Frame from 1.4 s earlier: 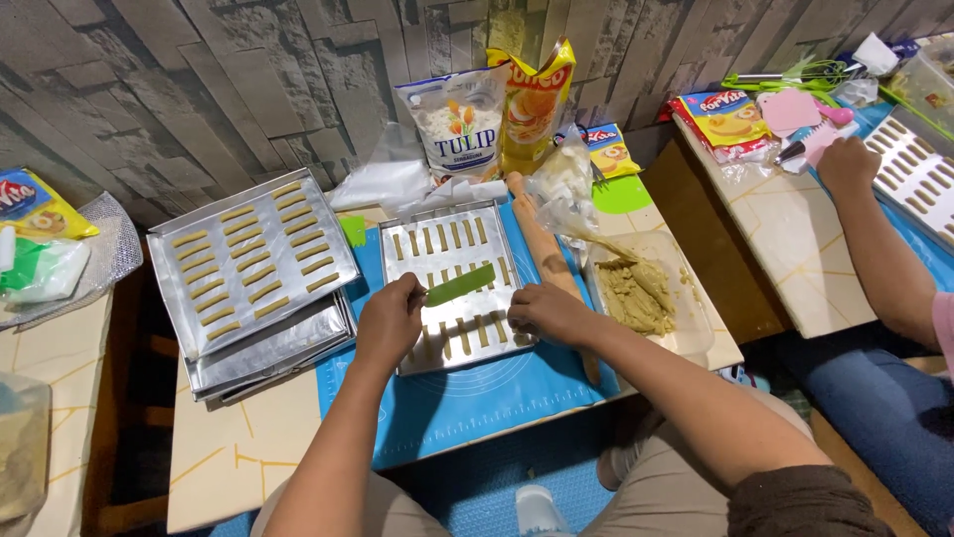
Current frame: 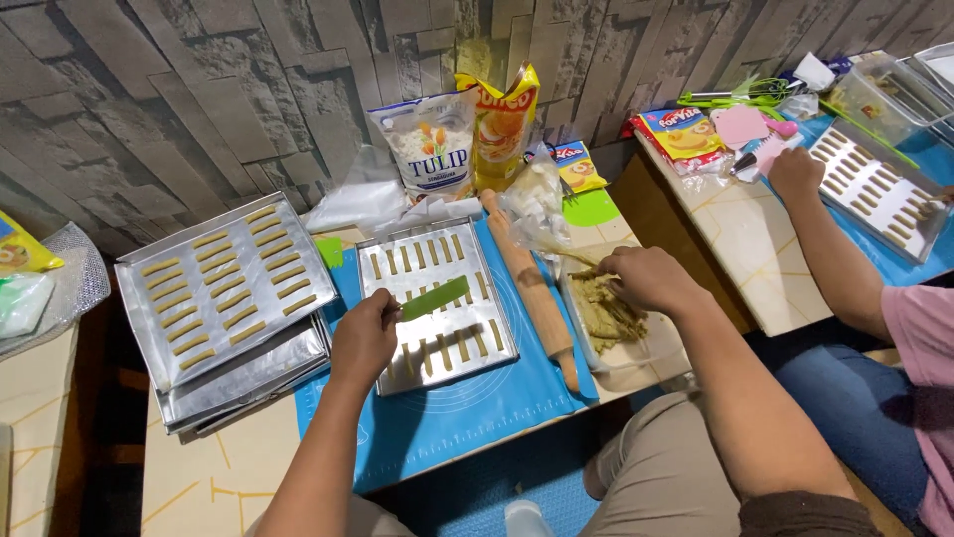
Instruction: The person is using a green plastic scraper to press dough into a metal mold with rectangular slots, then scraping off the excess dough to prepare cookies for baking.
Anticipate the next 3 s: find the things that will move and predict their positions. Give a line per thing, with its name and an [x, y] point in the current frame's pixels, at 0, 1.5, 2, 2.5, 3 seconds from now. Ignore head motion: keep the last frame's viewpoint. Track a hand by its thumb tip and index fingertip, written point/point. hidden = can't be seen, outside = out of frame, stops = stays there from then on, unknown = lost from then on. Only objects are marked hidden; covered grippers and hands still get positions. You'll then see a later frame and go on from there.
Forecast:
green plastic scraper: [434, 298] [421, 363] [421, 364] [422, 369] [424, 376]
left hand: [396, 313]/[396, 316] [386, 370]/[396, 362] [388, 372]/[395, 369] [389, 374]/[396, 370] [380, 379]/[389, 383]
right hand: [611, 283]/[607, 279] [457, 353]/[450, 352] [458, 354]/[449, 352] [458, 358]/[446, 357] [465, 364]/[451, 363]

